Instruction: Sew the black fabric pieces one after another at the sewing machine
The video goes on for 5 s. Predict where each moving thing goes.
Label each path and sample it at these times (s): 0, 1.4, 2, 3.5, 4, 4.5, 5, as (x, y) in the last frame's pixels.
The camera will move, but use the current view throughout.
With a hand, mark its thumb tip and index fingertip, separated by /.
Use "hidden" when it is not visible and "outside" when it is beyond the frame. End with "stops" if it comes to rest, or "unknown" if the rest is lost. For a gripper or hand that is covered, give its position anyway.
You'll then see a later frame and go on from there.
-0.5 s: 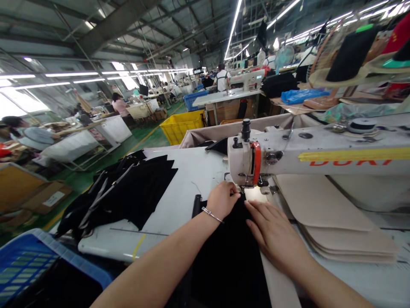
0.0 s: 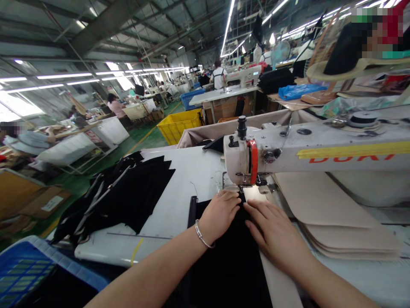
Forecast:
black fabric piece with zipper: (227, 257) (218, 235) (218, 208) (214, 166) (214, 166) (213, 162) hidden
beige panel: (272, 264) (265, 238) (259, 212) (252, 191) (252, 191) (251, 191) hidden
left hand: (241, 205)/(245, 201) outside/(260, 305) (244, 267)/(255, 263) (235, 193)/(241, 194) (234, 193)/(241, 194) (235, 190)/(236, 188) (221, 186)/(225, 175)
right hand: (250, 223)/(245, 206) (267, 267)/(253, 242) (266, 260)/(252, 237) (249, 212)/(245, 196) (250, 211)/(245, 197) (253, 211)/(247, 196) (274, 220)/(267, 203)

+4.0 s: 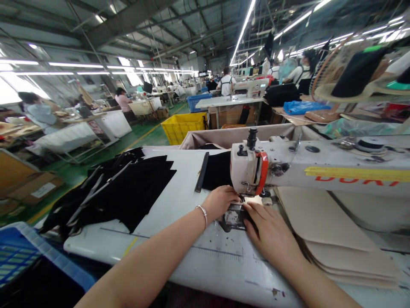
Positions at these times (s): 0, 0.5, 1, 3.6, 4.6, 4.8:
beige panel: (324, 217) (324, 217) (324, 217) (254, 268) (243, 249) (243, 244)
left hand: (234, 200)/(241, 202) (236, 198)/(236, 195) (222, 192)/(226, 181) (250, 249)/(254, 224) (185, 192)/(192, 186) (142, 190)/(145, 189)
right hand: (249, 221)/(245, 205) (252, 221)/(248, 205) (274, 233)/(268, 214) (292, 306)/(280, 267) (247, 241)/(242, 220) (249, 243)/(244, 222)

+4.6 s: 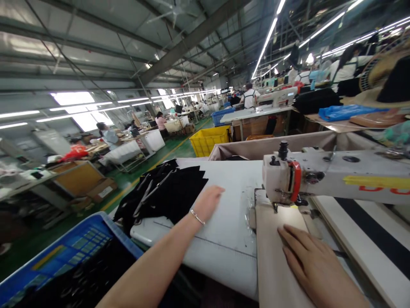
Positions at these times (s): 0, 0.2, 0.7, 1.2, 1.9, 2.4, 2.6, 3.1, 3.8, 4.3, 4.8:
black fabric piece with zipper: hidden hidden (224, 247) (223, 236) (257, 270) (258, 270) (259, 269) (253, 246) (252, 230) (251, 213) (250, 197)
beige panel: (282, 261) (281, 256) (286, 274) (289, 278) (315, 292) (314, 292) (313, 291) (306, 258) (301, 242) (298, 227) (294, 219)
left hand: (220, 197)/(226, 192) (184, 192)/(186, 192) (237, 210)/(238, 202) (228, 188)/(227, 184) (270, 211)/(269, 210) (276, 226)/(282, 220) (275, 223)/(280, 217) outside outside/(303, 307) (281, 273)/(295, 272) (274, 239)/(282, 240)
right hand: (286, 250)/(279, 229) (288, 254)/(281, 232) (285, 240)/(276, 222) (287, 239)/(277, 221) (287, 237)/(280, 218) (286, 238)/(280, 219) (288, 237)/(280, 217) (308, 291)/(292, 259) (309, 290)/(289, 258) (307, 281)/(288, 251) (307, 262)/(286, 236)

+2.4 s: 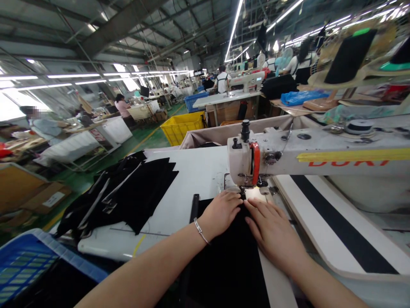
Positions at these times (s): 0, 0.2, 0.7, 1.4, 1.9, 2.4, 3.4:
black fabric piece with zipper: (224, 257) (225, 256) (218, 236) (219, 219) (218, 202) (217, 185) (216, 168)
beige panel: (270, 264) (270, 263) (264, 237) (260, 222) (259, 209) (256, 201) (253, 192)
left hand: (241, 210)/(246, 203) (240, 207)/(245, 201) outside/(261, 293) (243, 291)/(261, 283) (243, 256)/(255, 251) (239, 223)/(246, 222) (235, 193)/(241, 195)
right hand: (249, 220)/(244, 203) (251, 219)/(244, 201) (266, 264)/(253, 240) (267, 262)/(251, 238) (266, 254)/(251, 232) (266, 238)/(249, 218) (251, 210)/(245, 197)

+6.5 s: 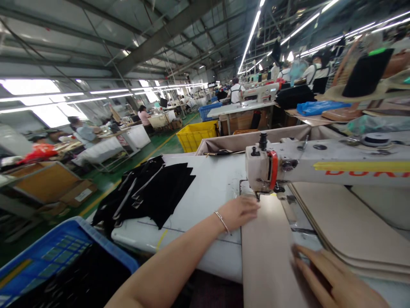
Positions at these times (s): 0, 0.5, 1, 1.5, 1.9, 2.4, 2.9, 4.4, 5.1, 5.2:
black fabric piece with zipper: hidden hidden (188, 203) (232, 254) (239, 256) (240, 256) (240, 255) (235, 209) (235, 207) (235, 205)
beige panel with black and white striped face: (269, 252) (263, 250) (268, 263) (287, 268) (290, 267) (288, 267) (287, 266) (273, 218) stops
left hand: (254, 216)/(260, 206) (175, 195)/(175, 190) (199, 200)/(204, 193) (243, 202)/(245, 199) (253, 204)/(253, 204) (256, 209)/(258, 206) (254, 209)/(259, 206) (259, 260)/(270, 256) (257, 259)/(267, 258) (257, 254)/(265, 255)
right hand: (299, 276)/(287, 254) (269, 233)/(264, 214) (268, 224)/(258, 209) (269, 222)/(261, 207) (267, 222)/(260, 206) (266, 223)/(259, 208) (269, 222)/(260, 207) (276, 267)/(266, 239) (287, 274)/(270, 250) (287, 272)/(267, 249)

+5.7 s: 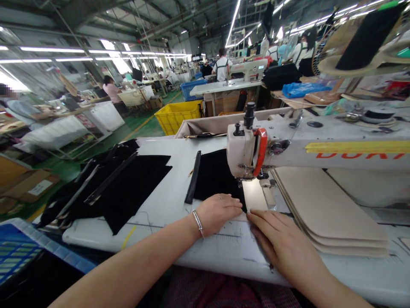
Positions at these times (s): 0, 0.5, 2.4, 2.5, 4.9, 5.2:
black fabric piece with zipper: (215, 177) (214, 164) hidden hidden hidden hidden
beige panel with black and white striped face: (254, 195) (251, 187) hidden hidden hidden hidden
beige panel: (325, 202) (325, 202) (325, 202) (325, 202) (255, 255) (248, 245)
left hand: (234, 214)/(244, 213) (234, 193)/(240, 195) unknown
right hand: (257, 231)/(248, 216) (249, 214)/(244, 198) (252, 208)/(244, 196) (253, 210)/(244, 198) (293, 292)/(283, 251) (278, 265)/(273, 235)

